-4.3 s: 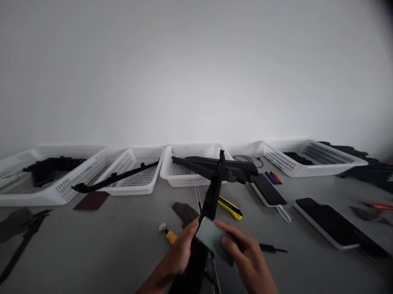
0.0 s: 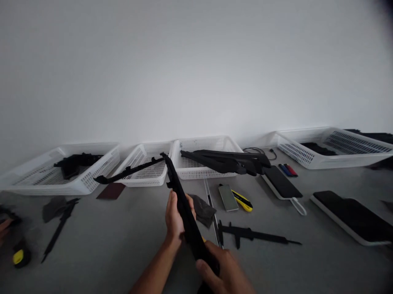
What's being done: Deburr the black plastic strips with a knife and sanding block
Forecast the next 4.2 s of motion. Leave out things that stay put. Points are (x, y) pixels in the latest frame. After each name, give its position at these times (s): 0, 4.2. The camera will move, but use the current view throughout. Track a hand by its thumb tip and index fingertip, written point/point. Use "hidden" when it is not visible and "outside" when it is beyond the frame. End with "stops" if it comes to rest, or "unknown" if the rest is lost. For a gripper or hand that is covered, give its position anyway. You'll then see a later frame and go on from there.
long black plastic strip: (187, 217) (189, 197)
left hand: (176, 189)/(189, 200) (193, 199)/(191, 196)
right hand: (194, 252)/(191, 242) (204, 247)/(198, 230)

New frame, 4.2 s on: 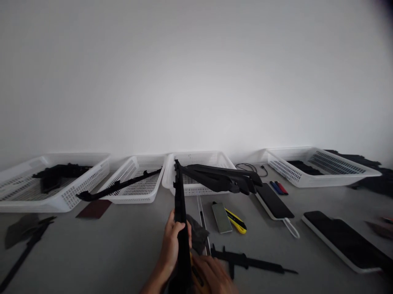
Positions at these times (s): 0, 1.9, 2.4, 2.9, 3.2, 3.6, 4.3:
long black plastic strip: (181, 219) (172, 217) (169, 205) (185, 215) (193, 221) (199, 221) (211, 216)
yellow rotary tool: (197, 274) hidden hidden (215, 260) (222, 260) (228, 235) (248, 204)
left hand: (185, 222)/(184, 217) (173, 208)/(175, 201) (174, 210)/(177, 197) (181, 212)/(194, 218) (180, 215)/(197, 206) (186, 222)/(202, 210) (196, 239)/(205, 215)

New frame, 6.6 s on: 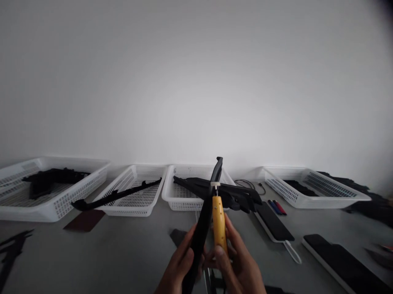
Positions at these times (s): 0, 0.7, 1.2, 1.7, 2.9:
long black plastic strip: (203, 225) (187, 226) (178, 232) (161, 229) (185, 224)
yellow rotary tool: (219, 224) hidden hidden (202, 278) (161, 253)
gray abrasive cloth: (179, 237) (179, 237) (179, 237) (179, 237) (181, 253)
left hand: (190, 246)/(198, 226) (166, 232)/(186, 215) (161, 226)/(178, 212) (162, 220)/(162, 222) (176, 230)/(183, 222)

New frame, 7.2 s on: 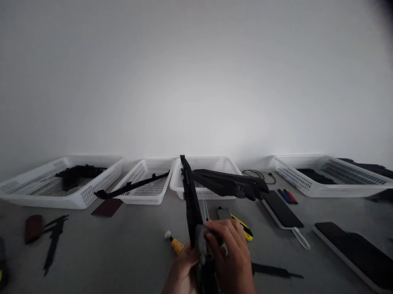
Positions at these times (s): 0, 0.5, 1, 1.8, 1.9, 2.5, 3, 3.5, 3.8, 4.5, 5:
long black plastic strip: (193, 218) (192, 226) (191, 233) (159, 240) (158, 241) (162, 249) (163, 248) (163, 249) (164, 250) (164, 250) (193, 259)
gray abrasive cloth: (202, 242) (204, 188) (223, 229) (207, 229) stops
black caliper: (261, 270) (261, 270) (261, 270) (272, 264) (275, 255) (240, 246) (234, 243) (231, 242) (231, 242) (229, 241) (206, 228)
right hand: (211, 233)/(206, 233) (210, 185)/(206, 188) (227, 233)/(223, 235) (256, 261)/(252, 255) (263, 254)/(259, 250) (233, 249)/(219, 240) (229, 245)/(214, 236) (224, 247)/(214, 234) (225, 244)/(212, 231) (224, 244)/(212, 230) (210, 232)/(197, 223)

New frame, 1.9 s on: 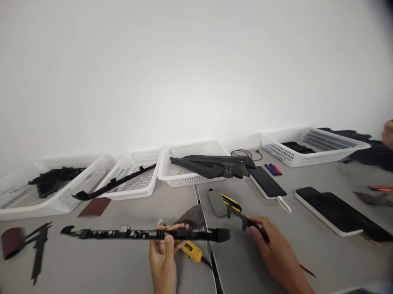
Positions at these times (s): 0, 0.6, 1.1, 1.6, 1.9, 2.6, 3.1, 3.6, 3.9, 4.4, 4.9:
long black plastic strip: (146, 234) (152, 241) (154, 239) (153, 240) (153, 241) (154, 241) (184, 244) (187, 245) (187, 245) stops
black caliper: (258, 229) (218, 232) (214, 228) (211, 227) (211, 228) (210, 226) (186, 217) (175, 224) (177, 226) (177, 225) (179, 223)
left hand: (170, 232)/(165, 229) (177, 239)/(171, 234) (177, 239)/(171, 234) (176, 239)/(171, 235) (175, 239)/(171, 235) (175, 238)/(171, 236) (199, 245)/(192, 240) (204, 246)/(190, 232) (204, 243)/(193, 234) (202, 240)/(199, 228) (201, 241)/(193, 229)
right hand: (249, 226)/(246, 222) (221, 228)/(207, 222) (218, 225)/(202, 219) (213, 227)/(201, 218) (213, 225)/(200, 215) (212, 225)/(199, 215) (197, 217)/(183, 211) (183, 225)/(169, 217) stops

